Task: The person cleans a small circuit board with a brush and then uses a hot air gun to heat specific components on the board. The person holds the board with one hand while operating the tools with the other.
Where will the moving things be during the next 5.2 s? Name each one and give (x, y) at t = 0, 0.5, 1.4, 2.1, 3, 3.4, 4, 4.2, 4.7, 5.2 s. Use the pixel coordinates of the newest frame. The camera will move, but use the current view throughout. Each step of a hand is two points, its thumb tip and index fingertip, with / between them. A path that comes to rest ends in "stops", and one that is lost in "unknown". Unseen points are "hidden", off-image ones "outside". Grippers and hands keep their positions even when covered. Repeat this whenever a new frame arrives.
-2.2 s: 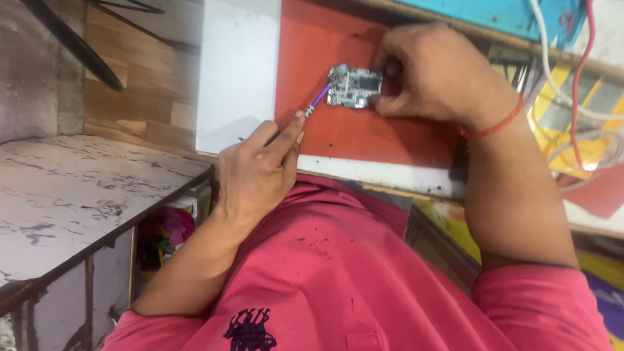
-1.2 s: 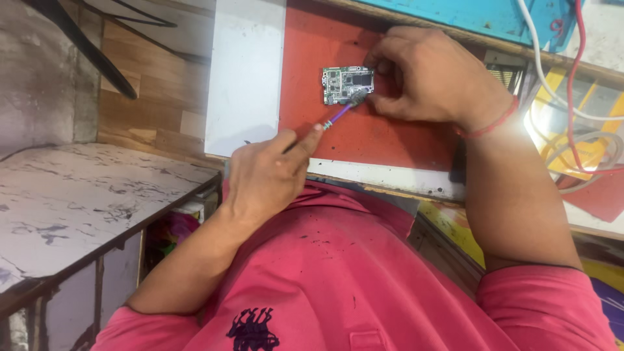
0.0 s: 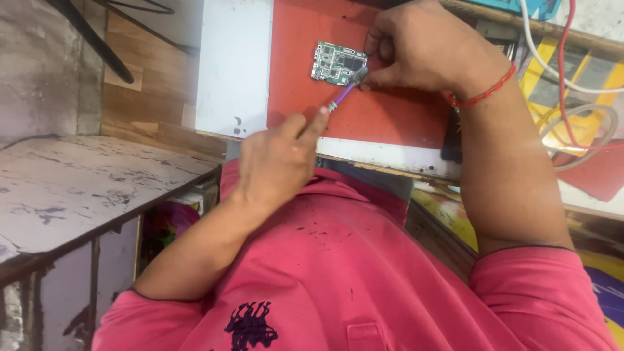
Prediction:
small green circuit board: (338, 63) (339, 62) (334, 62) (346, 63) (348, 63) (344, 61) (351, 65) (354, 61) (349, 64) (349, 66)
purple toothbrush: (332, 106) (333, 98) (314, 97) (316, 97) (314, 85) (326, 105) (304, 82) (324, 105) (312, 93) (304, 88)
left hand: (306, 132)/(320, 108) (313, 132)/(323, 107) (297, 135)/(306, 105) (291, 133)/(303, 102) (298, 127)/(307, 92) (303, 139)/(316, 103) (294, 122)/(299, 91) (304, 127)/(317, 95) (293, 126)/(303, 98) (286, 119)/(297, 92)
right hand: (371, 86)/(380, 54) (372, 89)/(378, 54) (359, 94)/(375, 49) (356, 89)/(368, 48) (352, 83)/(370, 50) (358, 76)/(368, 46) (359, 79)/(374, 56) (360, 73)/(373, 42) (361, 88)/(370, 49) (367, 83)/(373, 49)

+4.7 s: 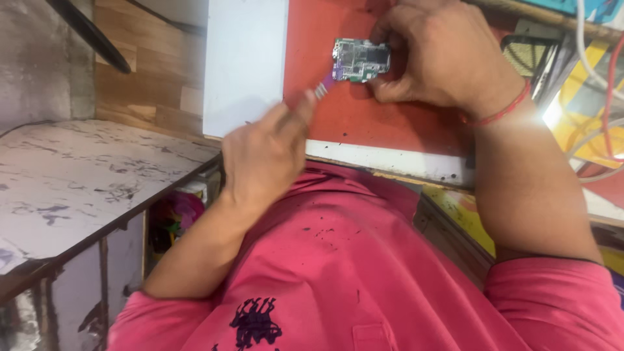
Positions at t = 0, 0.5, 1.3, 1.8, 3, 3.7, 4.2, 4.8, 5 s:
purple toothbrush: (320, 92) (312, 85) (331, 107) (313, 94) (327, 83) (337, 91) (342, 90) (322, 76) (315, 69)
left hand: (299, 126)/(311, 97) (292, 118)/(305, 90) (304, 128)/(324, 101) (290, 124)/(304, 97) (308, 121)/(322, 89) (314, 130)/(329, 99) (317, 127)/(335, 93) (308, 109)/(321, 74) (300, 102)/(312, 75)
right hand: (373, 87)/(384, 45) (380, 83)/(388, 45) (379, 78)/(383, 41) (372, 79)/(386, 45) (390, 76)/(391, 48) (391, 81)/(403, 43) (389, 81)/(398, 35) (387, 87)/(397, 50) (386, 81)/(398, 48)

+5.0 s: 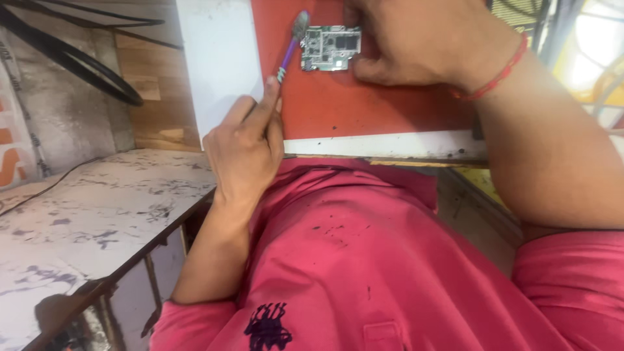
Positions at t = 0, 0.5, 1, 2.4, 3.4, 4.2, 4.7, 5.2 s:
purple toothbrush: (281, 74) (284, 89) (281, 89) (281, 88) (300, 101) (282, 86) (280, 87) (286, 83)
left hand: (276, 109)/(278, 81) (275, 121)/(279, 95) (276, 127)/(275, 94) (268, 127)/(275, 93) (281, 123)/(292, 93) (270, 123)/(279, 93) (272, 122)/(280, 97) (272, 119)/(280, 88)
right hand: (359, 65)/(365, 26) (342, 79)/(347, 21) (341, 68)/(346, 29) (343, 71)/(343, 23) (346, 73)/(346, 29) (348, 73)/(352, 26) stops

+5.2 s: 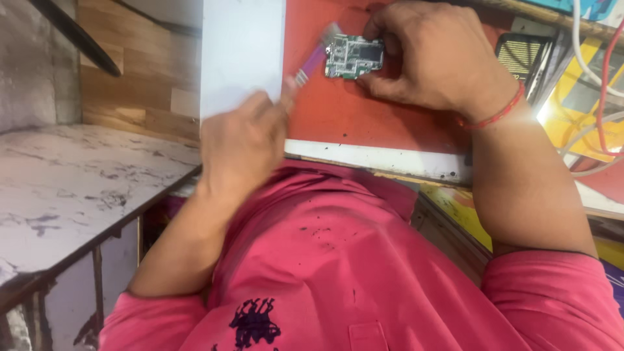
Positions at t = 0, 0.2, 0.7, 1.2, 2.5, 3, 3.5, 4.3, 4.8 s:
small green circuit board: (353, 57) (347, 56) (350, 56) (349, 55) (363, 51) (368, 53) (367, 48) (365, 50) (367, 57)
purple toothbrush: (300, 78) (289, 77) (294, 76) (294, 80) (383, 75) (372, 90) (397, 46) (388, 64) (367, 78)
left hand: (277, 112)/(294, 82) (278, 107)/(292, 84) (277, 112)/(292, 83) (274, 114)/(289, 81) (355, 76)/(340, 31) (359, 80)/(342, 40) (359, 79)/(339, 39) stops
right hand: (361, 82)/(376, 41) (361, 80)/(375, 44) (358, 82)/(377, 44) (356, 80)/(377, 45) (413, 113)/(394, 64) (412, 118)/(388, 69) (416, 107)/(399, 61) (410, 106)/(391, 55) (413, 109)/(387, 63)

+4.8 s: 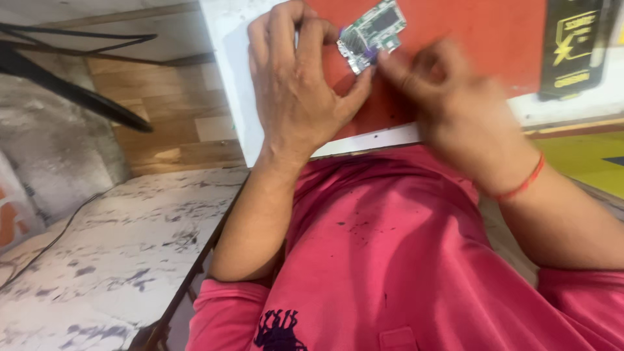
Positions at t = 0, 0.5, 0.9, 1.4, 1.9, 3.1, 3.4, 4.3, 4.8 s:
small green circuit board: (371, 35) (375, 26) (369, 27) (366, 33) (363, 31) (364, 29) (368, 24) (366, 21) (354, 30)
purple toothbrush: (377, 58) (369, 59) (398, 25) (381, 43) (349, 46) (370, 54) (372, 59) (402, 33) outside
left hand: (368, 59)/(328, 27) (369, 52)/(325, 8) (365, 62)/(334, 29) (358, 65)/(326, 30) (354, 70)/(322, 20) (357, 63)/(321, 32) (355, 64)/(321, 23) (354, 60)/(322, 31) unknown
right hand: (444, 75)/(398, 34) (431, 77)/(383, 48) (437, 71)/(400, 31) (431, 75)/(396, 40) (400, 80)/(357, 36) (426, 72)/(390, 35) (426, 84)/(381, 45) (444, 86)/(410, 41) (502, 38)/outside

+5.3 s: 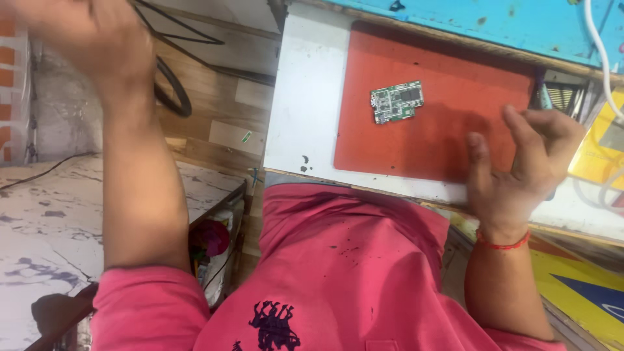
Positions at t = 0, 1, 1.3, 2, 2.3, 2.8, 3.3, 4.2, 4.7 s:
small green circuit board: (397, 101) (397, 101) (383, 119) (389, 109) (384, 111) (380, 110) (381, 105) (377, 105) (371, 107)
black hot air gun: hidden (305, 173) (259, 137) (272, 135) (269, 131) (262, 131) (274, 139) (272, 142) (256, 136)
left hand: outside (377, 182)/(362, 113) (301, 114)/(317, 106) (330, 111)/(345, 103) (334, 105)/(341, 91) (336, 109)/(344, 103) (343, 117)/(347, 100) (344, 119)/(347, 103) (330, 104)/(334, 90)
right hand: (475, 137)/(502, 113) (370, 161)/(363, 128) (414, 123)/(410, 81) (404, 137)/(406, 98) (405, 137)/(406, 98) (413, 121)/(404, 94) (413, 115)/(409, 93) (412, 121)/(406, 100) (407, 119)/(406, 95)

